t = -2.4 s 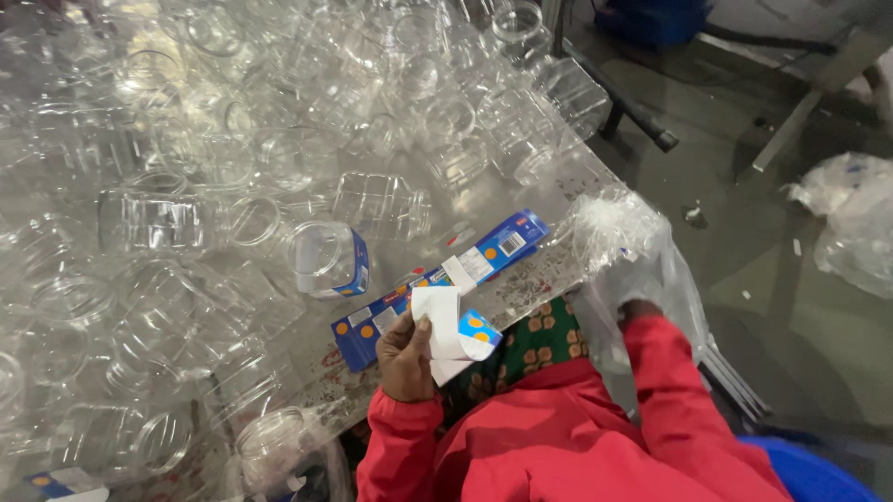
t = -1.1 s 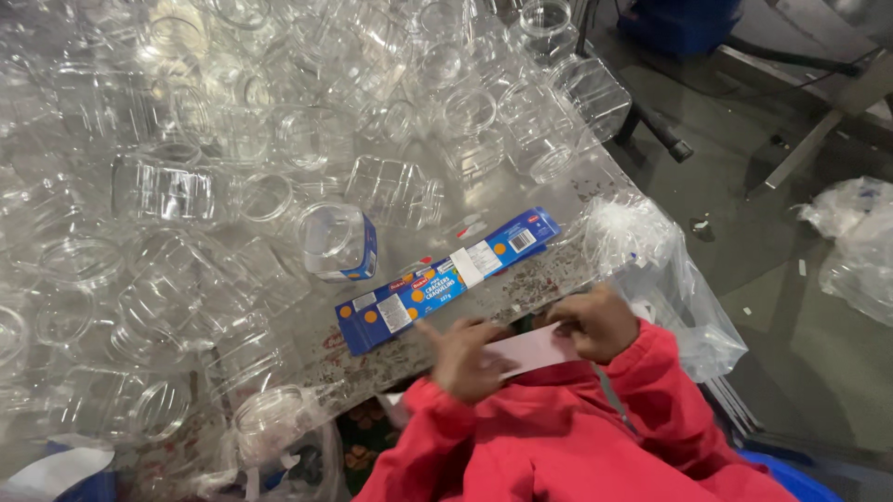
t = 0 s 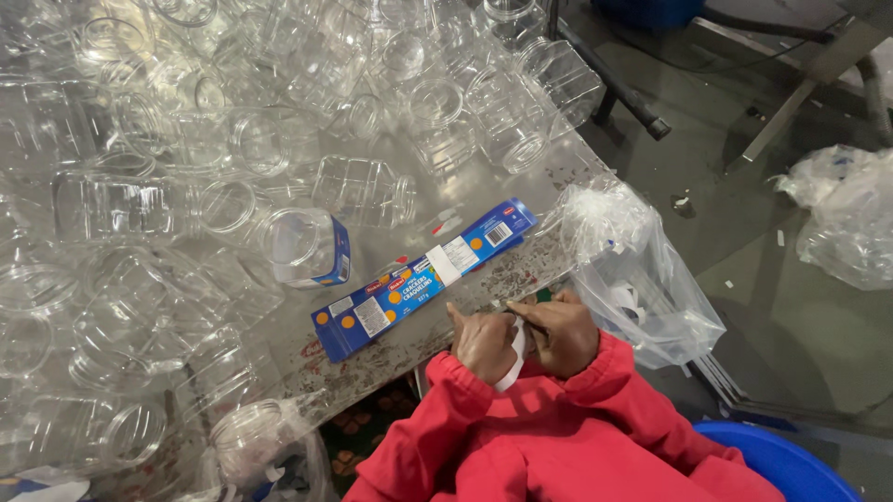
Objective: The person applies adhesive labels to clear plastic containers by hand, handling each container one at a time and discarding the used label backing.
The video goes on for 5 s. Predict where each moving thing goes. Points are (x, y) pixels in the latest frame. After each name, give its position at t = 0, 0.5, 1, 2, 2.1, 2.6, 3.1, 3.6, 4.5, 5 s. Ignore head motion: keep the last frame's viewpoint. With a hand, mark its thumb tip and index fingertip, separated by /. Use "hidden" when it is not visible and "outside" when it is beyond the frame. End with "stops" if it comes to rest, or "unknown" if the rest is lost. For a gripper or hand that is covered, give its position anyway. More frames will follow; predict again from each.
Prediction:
clear plastic jar: (363, 191) (363, 191) (361, 196) (422, 285) (416, 282) (417, 288) (418, 284) (420, 303) (398, 262) (397, 270)
blue cracker label strip: (515, 354) (490, 327) (530, 329) (435, 300) (429, 296) (420, 289) (419, 285) (419, 271) (401, 254) (403, 255)
left hand: (512, 335)/(516, 325) (478, 320)/(481, 311) (411, 237)/(418, 187) (393, 283)/(386, 281) (378, 283)/(375, 285) (373, 279)/(375, 290) (376, 276)/(383, 279) (366, 293)/(376, 269) (409, 316)/(377, 312) (405, 305)/(378, 314)
right hand: (527, 325)/(509, 302) (613, 288)/(602, 274) (545, 313)/(536, 306) (456, 300)/(452, 281) (455, 296)/(449, 267) (466, 283)/(444, 250) (456, 284)/(447, 250) (436, 311)/(422, 270) (430, 299)/(438, 252) (447, 280)/(447, 286)

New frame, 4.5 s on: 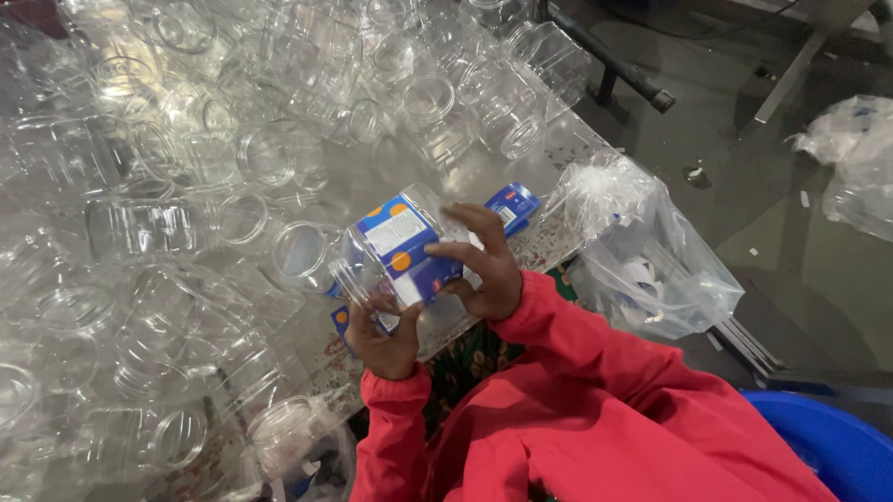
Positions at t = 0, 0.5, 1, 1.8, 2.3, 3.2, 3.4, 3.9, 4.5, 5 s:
clear plastic jar: (400, 251) (401, 259) (417, 267) (431, 263) (384, 250) (356, 228) stops
blue cracker label strip: (405, 244) (407, 246) (417, 250) (433, 245) (424, 242) (386, 241) stops
blue cracker label strip: hidden hidden hidden hidden (486, 267) (472, 324) (469, 331) (478, 324) (492, 353) (488, 361)
left hand: (419, 305)/(388, 304) (414, 295)/(389, 306) (417, 299)/(401, 300) (438, 303)/(433, 307) (411, 253)/(391, 251) (473, 322)/(464, 307) (468, 322)/(472, 313) (467, 316)/(467, 313) (480, 339)/(479, 324) (485, 339)/(482, 334)
right hand: (436, 285)/(438, 238) (450, 265)/(451, 270) (452, 291)/(459, 294) (455, 256)/(448, 250) (503, 218)/(490, 213) (481, 305)/(464, 296) (476, 314)/(462, 299) (497, 305)/(480, 282) (519, 298)/(503, 283) (493, 336)/(473, 317)

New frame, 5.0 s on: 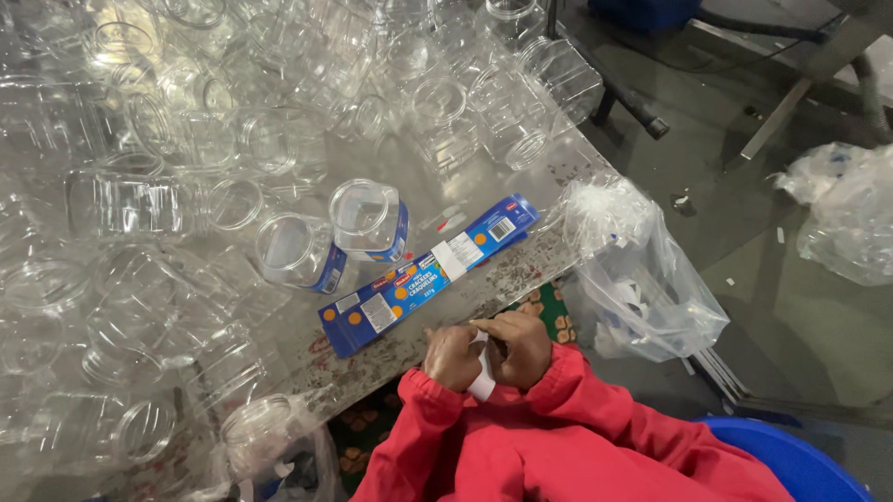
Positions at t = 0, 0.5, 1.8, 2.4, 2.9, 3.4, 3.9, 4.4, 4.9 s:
clear plastic jar: (156, 293) (156, 293) (156, 293) (156, 293) (156, 293) (156, 293) (129, 288) (445, 275) (436, 280)
blue cracker label strip: (483, 368) (473, 345) (492, 355) (515, 358) (493, 355) (485, 342) (536, 298) (510, 282) (446, 291)
left hand: (481, 345)/(478, 340) (466, 333)/(464, 313) (494, 357)/(494, 336) (509, 331)/(510, 331) (483, 341)/(485, 324) (385, 309)/(376, 295) (222, 296)/(96, 258) (455, 326)/(467, 304) (398, 284)/(396, 295)
right hand: (491, 343)/(473, 323) (592, 273)/(584, 266) (531, 327)/(516, 319) (519, 335)/(506, 311) (582, 280)/(566, 271) (498, 336)/(486, 325) (543, 287)/(536, 279) (511, 261)/(502, 254) (462, 290)/(451, 254)

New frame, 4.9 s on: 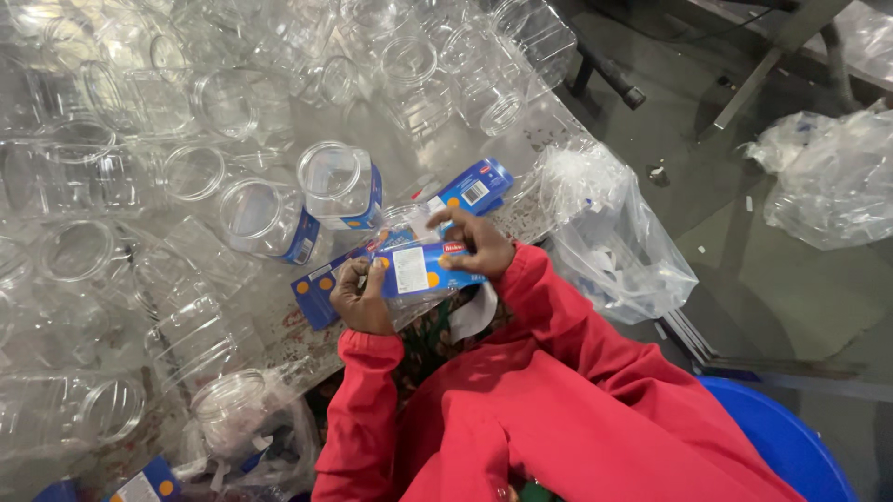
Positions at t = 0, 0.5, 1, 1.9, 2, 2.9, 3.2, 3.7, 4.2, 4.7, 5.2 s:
clear jar with blue label: (269, 220) (269, 220) (269, 220) (269, 220) (269, 220) (269, 220) (269, 220) (276, 218) (754, 114) hidden hidden
clear plastic jar: (339, 184) (339, 184) (339, 184) (339, 184) (339, 184) (339, 184) (339, 184) (360, 178) (670, 202) hidden hidden
clear plastic jar: (416, 258) (412, 263) (418, 261) (397, 232) (396, 230) (417, 271) (356, 303) (333, 265) (776, 208) hidden hidden
blue cracker label strip: (370, 201) (370, 201) (370, 201) (370, 201) (370, 201) (370, 201) (370, 201) (521, 198) (644, 195) hidden hidden
blue cracker label strip: (427, 269) (417, 262) (415, 261) (394, 223) (395, 221) (431, 270) (388, 301) (349, 291) hidden hidden hidden
blue cracker label strip: hidden hidden hidden hidden hidden hidden hidden hidden hidden (409, 235) (376, 264)
left hand: (377, 263)/(376, 275) (367, 259)/(373, 272) (374, 257)/(377, 271) (403, 280)/(377, 282) (402, 276)/(376, 280) (423, 288)/(406, 299) (377, 304)/(348, 308) (358, 285)/(311, 276) (355, 314)/(322, 287) (353, 311)/(342, 301) (335, 290)/(339, 295)
right hand: (443, 267)/(431, 231) (447, 250)/(430, 219) (455, 243)/(443, 221) (440, 253)/(454, 218) (435, 285)/(447, 255) (426, 241)/(422, 232) (383, 235)/(375, 209) (338, 229)/(300, 194) (732, 204)/(749, 183) (759, 338)/(780, 329) (399, 289)/(390, 260)

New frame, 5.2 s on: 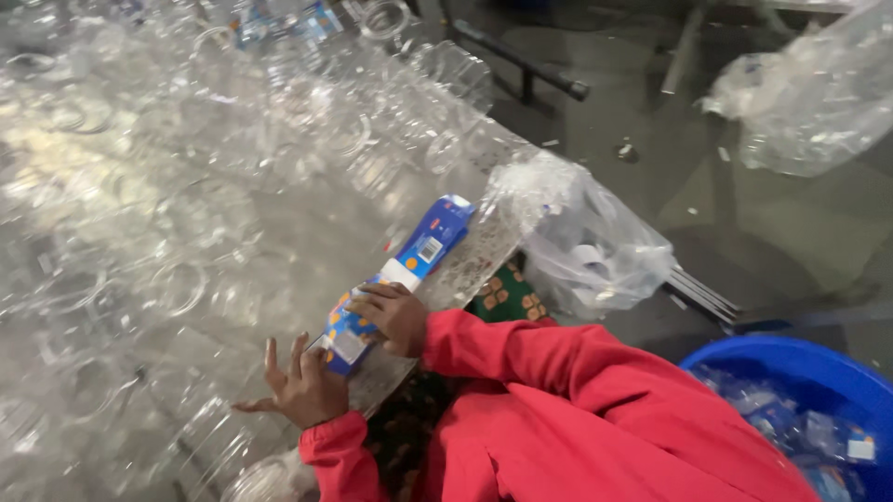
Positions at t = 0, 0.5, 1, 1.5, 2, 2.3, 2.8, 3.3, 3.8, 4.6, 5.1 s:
clear plastic jar: (173, 454) (173, 454) (173, 454) (173, 454) (173, 454) (173, 454) (173, 454) (173, 454) (173, 454) (183, 477) (320, 320)
blue cracker label strip: (357, 315) (327, 374) (375, 384) (380, 417) (360, 388) (375, 380) (406, 394) (455, 373) (440, 376) (530, 253) (430, 265)
left hand: (316, 353)/(321, 357) (374, 391)/(349, 360) (431, 367)/(416, 352) (429, 360)/(426, 349) (299, 402)/(280, 394) (396, 390)/(387, 368) (471, 359)/(463, 352) (449, 353)/(446, 334) (420, 365)/(423, 359) (225, 466)/(148, 455) (431, 341)/(390, 310)
right hand: (374, 335)/(356, 311) (387, 399)/(367, 380) (438, 339)/(420, 332) (442, 346)/(422, 335) (441, 378)/(433, 367) (476, 372)/(471, 360) (462, 352)/(467, 338) (516, 258)/(519, 259) (495, 278)/(478, 255) (522, 238)/(513, 230) (431, 264)/(420, 255)

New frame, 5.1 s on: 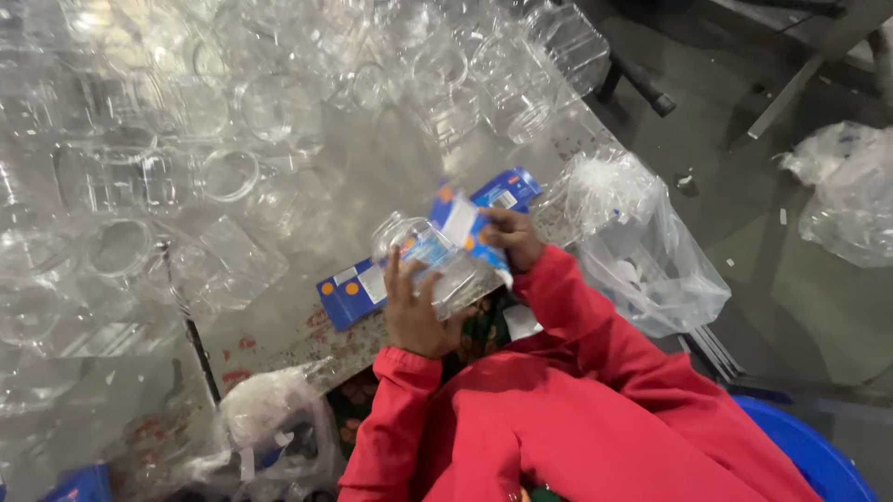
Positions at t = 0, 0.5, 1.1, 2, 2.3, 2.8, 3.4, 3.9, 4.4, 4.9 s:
clear plastic jar: (426, 262) (416, 261) (418, 265) (411, 245) (423, 251) (665, 365) hidden hidden hidden hidden
blue cracker label strip: (474, 234) (425, 259) (417, 260) (423, 227) (441, 240) (639, 348) hidden hidden hidden hidden
blue cracker label strip: hidden hidden hidden hidden hidden (433, 248) (429, 248) (308, 326) (449, 310) (447, 347)
left hand: (473, 311)/(444, 268) (370, 263)/(378, 264) (375, 258)/(373, 258) (420, 291)/(397, 296) (434, 292)/(417, 295) (415, 298)/(392, 261) (384, 293)/(382, 287) (278, 323)/(264, 320) (452, 310)/(446, 293) (447, 311)/(440, 314)
right hand: (488, 234)/(478, 221) (449, 252)/(429, 212) (442, 250)/(436, 224) (441, 274)/(449, 243) (451, 258)/(460, 243) (657, 359)/(630, 321) (491, 311)/(484, 298) (415, 295)/(405, 289) (448, 295)/(447, 281) (461, 307)/(440, 288)

